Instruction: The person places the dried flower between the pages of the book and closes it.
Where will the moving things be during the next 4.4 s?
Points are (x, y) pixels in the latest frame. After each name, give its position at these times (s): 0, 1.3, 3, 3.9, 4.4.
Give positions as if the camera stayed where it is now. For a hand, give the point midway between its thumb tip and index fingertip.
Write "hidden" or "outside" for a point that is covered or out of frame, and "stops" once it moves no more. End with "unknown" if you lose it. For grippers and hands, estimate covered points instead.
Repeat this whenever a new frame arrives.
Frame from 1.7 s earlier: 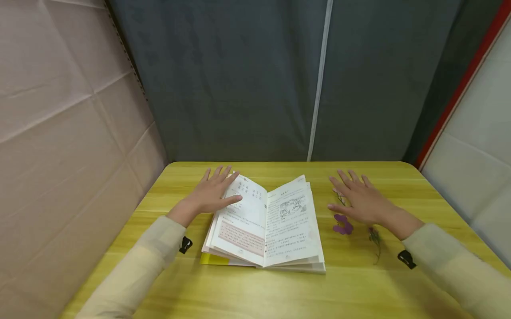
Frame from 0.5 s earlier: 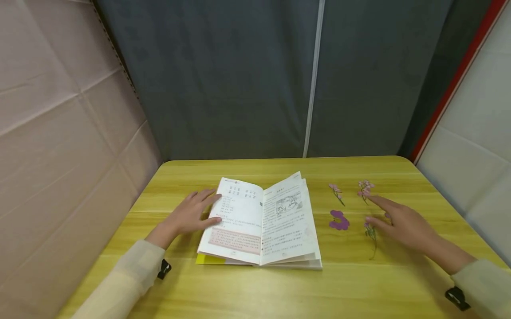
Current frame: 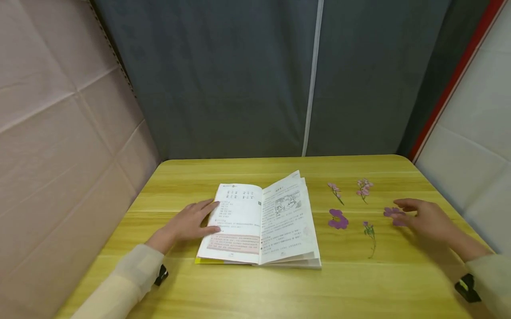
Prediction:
light purple pressed flower: (394, 214) (395, 216) (386, 196) (324, 183) (292, 185)
right hand: (396, 210) (398, 210) (395, 194) (331, 177) (295, 179)

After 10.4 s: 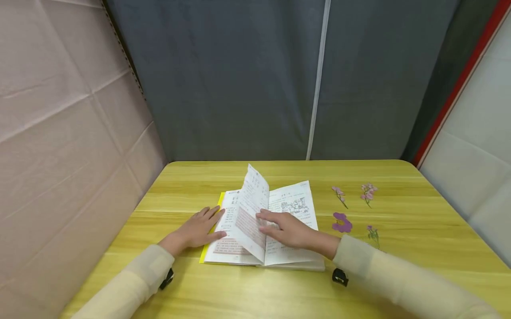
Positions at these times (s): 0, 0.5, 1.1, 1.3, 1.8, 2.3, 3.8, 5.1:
right hand: (257, 222) (248, 246) (245, 252) (245, 253) (246, 251) (276, 220) (375, 232) (371, 224)

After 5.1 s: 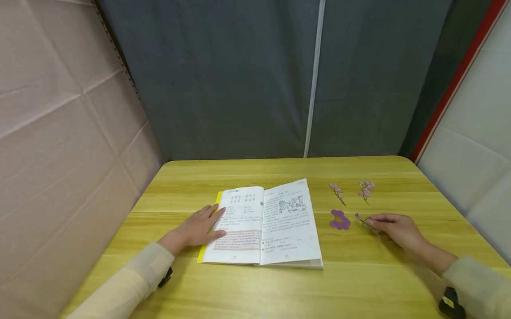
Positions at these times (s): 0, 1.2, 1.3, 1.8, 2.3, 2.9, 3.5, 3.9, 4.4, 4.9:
dried flower with long green leafy stem: (368, 226) (297, 195) (291, 194) (277, 208) (270, 215) (270, 220) stops
right hand: (369, 222) (301, 193) (295, 192) (279, 205) (272, 214) (269, 217) (275, 213) (288, 194) (300, 194) (301, 197)

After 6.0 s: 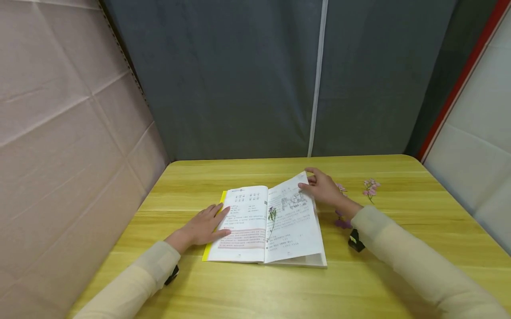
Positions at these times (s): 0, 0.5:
right hand: (303, 176) (293, 181)

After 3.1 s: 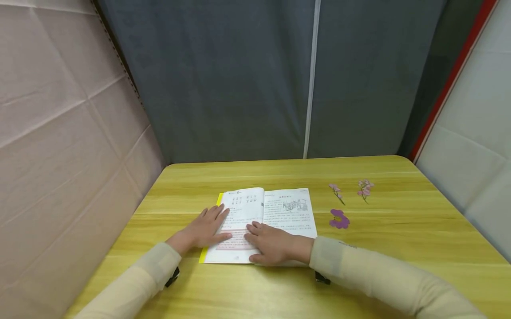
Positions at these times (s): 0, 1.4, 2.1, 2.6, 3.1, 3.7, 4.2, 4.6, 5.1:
pink dried flower cluster sprig: (365, 190) hidden (364, 187) (364, 186) (362, 186) (363, 187) (363, 187) (356, 182) (327, 182)

